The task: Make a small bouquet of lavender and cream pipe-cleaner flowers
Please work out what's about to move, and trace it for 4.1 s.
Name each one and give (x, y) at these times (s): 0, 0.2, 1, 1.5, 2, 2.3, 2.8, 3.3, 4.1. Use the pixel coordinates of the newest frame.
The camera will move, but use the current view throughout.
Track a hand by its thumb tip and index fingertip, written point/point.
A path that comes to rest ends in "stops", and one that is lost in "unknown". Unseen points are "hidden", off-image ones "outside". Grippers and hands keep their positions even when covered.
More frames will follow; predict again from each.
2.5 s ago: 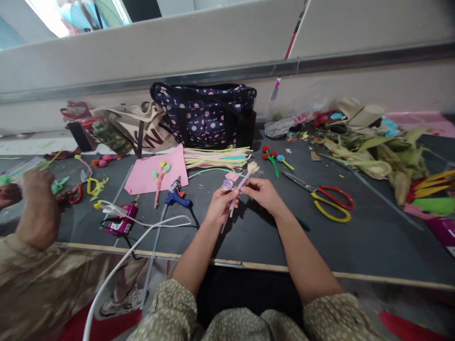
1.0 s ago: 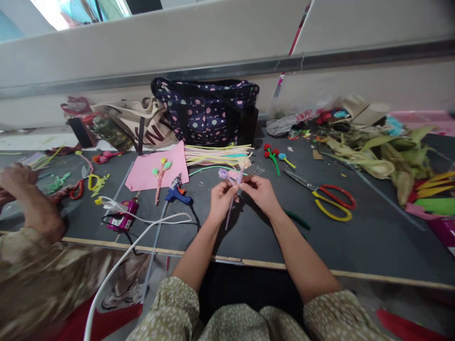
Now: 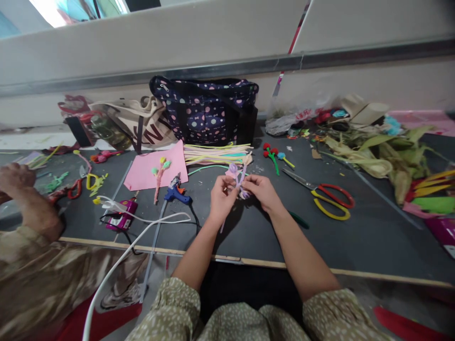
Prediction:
left hand: (239, 188)/(233, 182) (237, 190)/(241, 186) (236, 186)/(235, 188) (237, 186)/(236, 187) (240, 189)/(238, 190) (239, 190)/(237, 193) (240, 189)/(237, 187) (235, 188)/(238, 183) (239, 187)/(238, 189)

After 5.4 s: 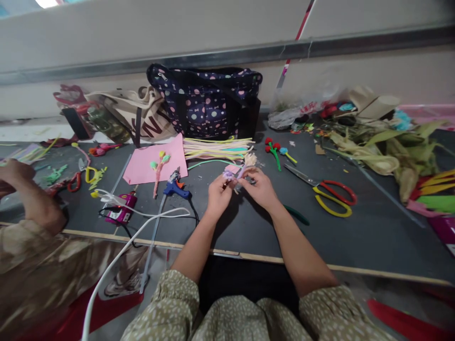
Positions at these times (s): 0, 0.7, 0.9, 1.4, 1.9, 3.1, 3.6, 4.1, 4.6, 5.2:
lavender and cream pipe-cleaner bouquet: (236, 177) (237, 186) (235, 187) (235, 182) (236, 177) (235, 178) stops
right hand: (240, 179)/(240, 181) (239, 187)/(238, 185) (238, 188)/(238, 187) (239, 180)/(239, 180) stops

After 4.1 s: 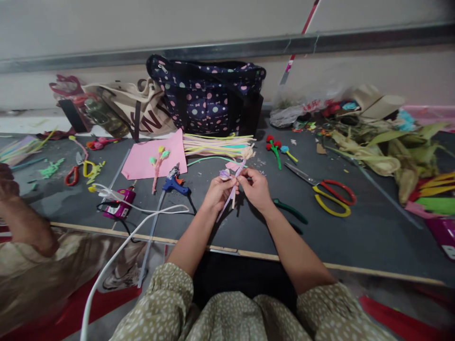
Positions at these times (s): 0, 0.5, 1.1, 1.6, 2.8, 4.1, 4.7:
lavender and cream pipe-cleaner bouquet: (235, 179) (235, 178) (234, 177) (233, 176) (241, 174) (248, 171) (244, 170)
left hand: (239, 180)/(236, 179) (240, 179)/(237, 179) (238, 177)/(237, 179) (238, 177)/(237, 179) (247, 184)/(243, 183) (246, 181)/(244, 183) (244, 180)/(242, 181)

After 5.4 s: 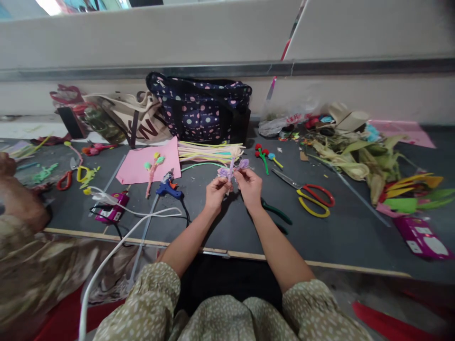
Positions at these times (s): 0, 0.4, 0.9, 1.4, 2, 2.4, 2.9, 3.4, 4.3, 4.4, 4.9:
right hand: (235, 173)/(235, 172) (234, 176)/(234, 175) (228, 179)/(226, 177) (230, 178)/(230, 177) (230, 177)/(229, 180) (228, 179)/(230, 181) (230, 177)/(231, 182) (231, 177)/(232, 182) (231, 177)/(230, 175) stops

